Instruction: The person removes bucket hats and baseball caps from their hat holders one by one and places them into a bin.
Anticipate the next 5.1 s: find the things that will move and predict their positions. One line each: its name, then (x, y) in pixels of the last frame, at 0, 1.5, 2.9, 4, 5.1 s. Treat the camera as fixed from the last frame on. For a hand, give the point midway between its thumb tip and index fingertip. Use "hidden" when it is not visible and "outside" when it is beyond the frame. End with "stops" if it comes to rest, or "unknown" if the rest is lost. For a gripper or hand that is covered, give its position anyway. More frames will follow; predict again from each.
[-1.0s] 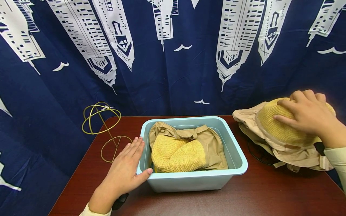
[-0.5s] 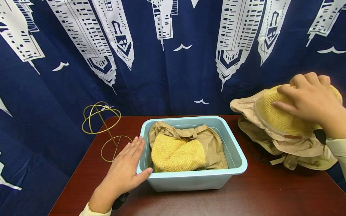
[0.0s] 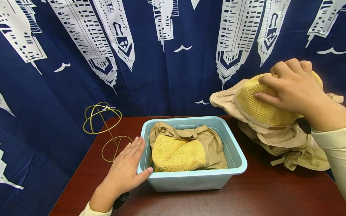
yellow knit bucket hat with beige brim: (268, 109) (188, 134) (185, 136) (184, 140) (184, 141)
right hand: (263, 89) (182, 131) (187, 144) (173, 160) (181, 108)

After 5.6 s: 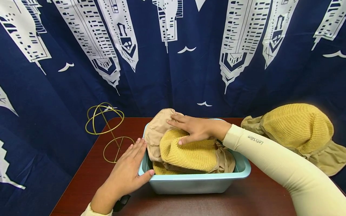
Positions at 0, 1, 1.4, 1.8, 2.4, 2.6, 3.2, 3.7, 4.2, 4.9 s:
yellow knit bucket hat with beige brim: (187, 148) (178, 157) (182, 154) (187, 152) (190, 156) (188, 160) (182, 159) (190, 152) stops
right hand: (177, 131) (172, 157) (173, 150) (164, 129) (165, 147) (165, 157) (162, 161) (175, 136) (245, 112) (282, 117)

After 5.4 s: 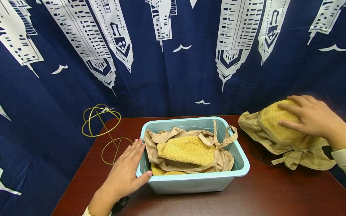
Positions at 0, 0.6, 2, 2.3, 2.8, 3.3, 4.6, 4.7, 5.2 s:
yellow knit bucket hat with khaki brim: (287, 132) (290, 133) (278, 121) (266, 114) hidden (207, 107) (188, 125) (188, 127) (186, 132)
right hand: (284, 116) (285, 115) (281, 100) (273, 93) (251, 85) (210, 90) (188, 138) (187, 140) (183, 127)

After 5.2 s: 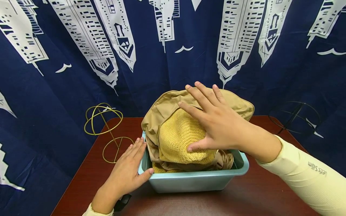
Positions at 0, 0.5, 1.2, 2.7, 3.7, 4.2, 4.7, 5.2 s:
yellow knit bucket hat with khaki brim: (190, 129) (188, 132) (184, 143) (182, 147) (182, 148) (182, 148) (182, 150) (184, 151)
right hand: (186, 126) (182, 126) (172, 148) (169, 154) (169, 155) (169, 154) (169, 156) (169, 158)

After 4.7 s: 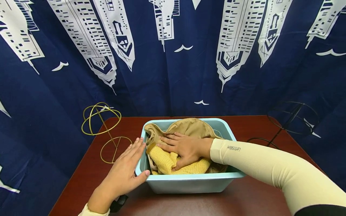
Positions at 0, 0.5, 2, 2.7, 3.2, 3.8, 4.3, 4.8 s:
yellow knit bucket hat with khaki brim: (182, 150) (184, 151) (185, 149) (186, 148) (185, 149) (180, 151) (176, 153) (177, 155)
right hand: (168, 157) (169, 159) (174, 149) (194, 125) (197, 128) (176, 136) (160, 148) (165, 155)

